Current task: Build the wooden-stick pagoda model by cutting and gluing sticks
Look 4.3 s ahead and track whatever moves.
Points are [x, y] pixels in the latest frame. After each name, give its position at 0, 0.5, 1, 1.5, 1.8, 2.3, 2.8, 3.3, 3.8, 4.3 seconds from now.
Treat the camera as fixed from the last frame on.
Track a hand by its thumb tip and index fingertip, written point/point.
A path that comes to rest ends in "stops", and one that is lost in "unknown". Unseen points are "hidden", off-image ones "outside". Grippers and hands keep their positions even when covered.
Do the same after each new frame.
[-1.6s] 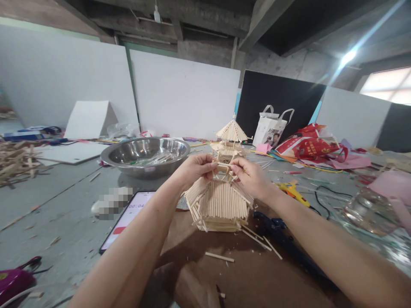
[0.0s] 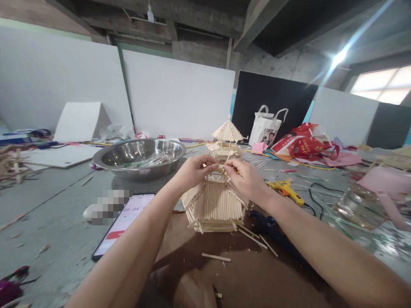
yellow hot glue gun: [285, 189] [285, 189] [282, 187] [286, 176] [292, 156] [274, 163] [273, 164] [275, 163] [275, 171] [274, 171]
short wooden stick: [222, 166] [209, 151] [210, 153] [210, 152] [222, 163] [224, 164] [224, 163] [224, 159] [215, 153] [217, 155]
left hand: [218, 167]/[217, 170] [210, 154]/[211, 156] [210, 153]/[207, 157] [212, 154]/[210, 159] [221, 165]/[221, 170] [222, 167]/[223, 173] [222, 169]/[224, 175] [224, 165]/[223, 168] [212, 149]/[213, 154] [213, 148]/[215, 153]
right hand: [227, 168]/[222, 170] [275, 166]/[271, 166] [286, 191]/[289, 196] unknown

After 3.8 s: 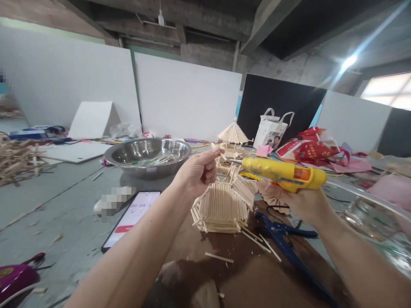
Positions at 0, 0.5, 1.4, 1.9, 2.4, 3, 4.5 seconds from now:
yellow hot glue gun: [283, 173] [281, 173] [282, 172] [292, 171] [285, 197] [281, 199] [281, 199]
short wooden stick: [223, 154] [224, 156] [226, 157] [222, 151] [221, 153] [226, 157] [218, 164]
left hand: [220, 149]/[221, 154] [221, 149]/[222, 154] [223, 151]/[223, 155] [223, 152]/[218, 159] [223, 154]/[220, 160] [227, 159]/[226, 162] [215, 171]/[218, 174]
right hand: [266, 187]/[268, 180] [263, 191]/[265, 180] [265, 187]/[267, 181] [284, 176]/[289, 182] [279, 191]/[287, 199] [227, 157]/[225, 157] [224, 161]/[226, 164]

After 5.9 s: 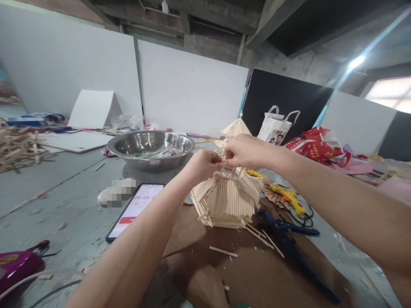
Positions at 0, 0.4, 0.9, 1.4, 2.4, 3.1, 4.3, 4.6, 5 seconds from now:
left hand: [222, 166]/[222, 170] [223, 166]/[222, 171] [223, 167]/[221, 170] [223, 167]/[221, 170] [224, 166]/[222, 167] [234, 163]/[235, 155] [227, 163]/[225, 150] [225, 163]/[223, 152] [222, 170]/[212, 172]
right hand: [227, 164]/[231, 164] [230, 161]/[233, 163] [231, 161]/[232, 163] [232, 161]/[232, 162] [237, 161]/[233, 163] [242, 166]/[242, 167] [242, 166]/[243, 166] [242, 167]/[244, 164] [257, 164]/[259, 153]

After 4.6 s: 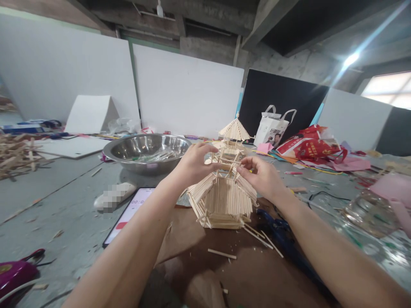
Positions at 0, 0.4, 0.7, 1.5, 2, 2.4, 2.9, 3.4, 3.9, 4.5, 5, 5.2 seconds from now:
left hand: [221, 164]/[219, 154] [218, 172]/[208, 174] [217, 174]/[209, 175] [203, 191]/[214, 160] [195, 182]/[197, 159] [227, 150]/[226, 138] [284, 282]/[286, 270] [263, 267]/[264, 265] [259, 242]/[267, 237] [244, 217]/[243, 223] [244, 246]/[244, 251] [228, 265]/[238, 263]
right hand: [238, 168]/[240, 165] [253, 164]/[256, 154] [245, 173]/[243, 160] [240, 177]/[245, 151] [251, 183]/[254, 185] [257, 211]/[261, 221] [269, 189]/[272, 195] [251, 199]/[251, 198] [268, 186]/[266, 191] [250, 222]/[247, 226] [260, 234]/[255, 243] [261, 244]/[259, 255]

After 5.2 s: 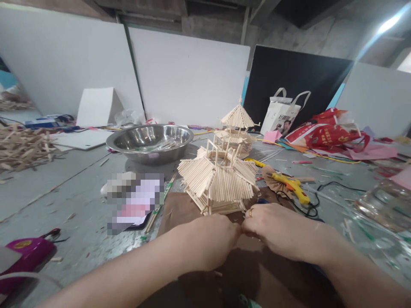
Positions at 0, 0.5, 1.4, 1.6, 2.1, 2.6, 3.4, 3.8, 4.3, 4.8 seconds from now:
short wooden stick: hidden hidden [238, 173] [236, 154] [227, 149] [225, 150] [229, 152] [239, 159] [280, 243] hidden
left hand: [221, 251]/[232, 250] [218, 237]/[229, 234] [233, 177]/[239, 173] [228, 155]/[233, 153] [223, 151]/[226, 147] [221, 153]/[222, 147] [222, 151]/[222, 150] [232, 162]/[237, 158] [278, 246]/[276, 247] [255, 215]/[254, 218]
right hand: [256, 233]/[253, 243] [250, 194]/[242, 195] [243, 175]/[234, 151] [241, 158]/[239, 133] [230, 154]/[228, 137] [229, 152]/[228, 137] [236, 153]/[236, 136] [242, 162]/[243, 139] [281, 195]/[283, 207] [274, 203]/[277, 210]

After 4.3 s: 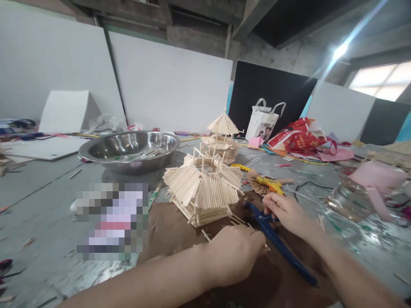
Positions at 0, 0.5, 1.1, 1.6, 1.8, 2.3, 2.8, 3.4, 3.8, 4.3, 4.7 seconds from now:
wooden-stick pagoda base with open top: [204, 188] [204, 188] [192, 177] stops
blue-handled cutters: [270, 229] [270, 229] [268, 226] [273, 218] [282, 207] [284, 198] [285, 202] [259, 212] stops
short wooden stick: [266, 246] hidden hidden [240, 202] [239, 200] [237, 196] [244, 204] [247, 209] [247, 211] stops
left hand: [263, 250]/[262, 250] [242, 220]/[242, 224] [230, 203]/[229, 206] [238, 204]/[238, 210] [238, 202]/[240, 208] [239, 196]/[238, 208] [243, 205]/[242, 216] [247, 209]/[247, 217] [248, 212]/[249, 220] [249, 212]/[251, 222] [250, 213]/[250, 224]
right hand: [265, 199]/[267, 211] [260, 207]/[263, 214] [263, 222]/[274, 227] [271, 222]/[276, 226] [283, 213]/[280, 216] [284, 208]/[280, 208] [289, 204]/[263, 201] [260, 225]/[254, 206] [261, 228]/[255, 211] stops

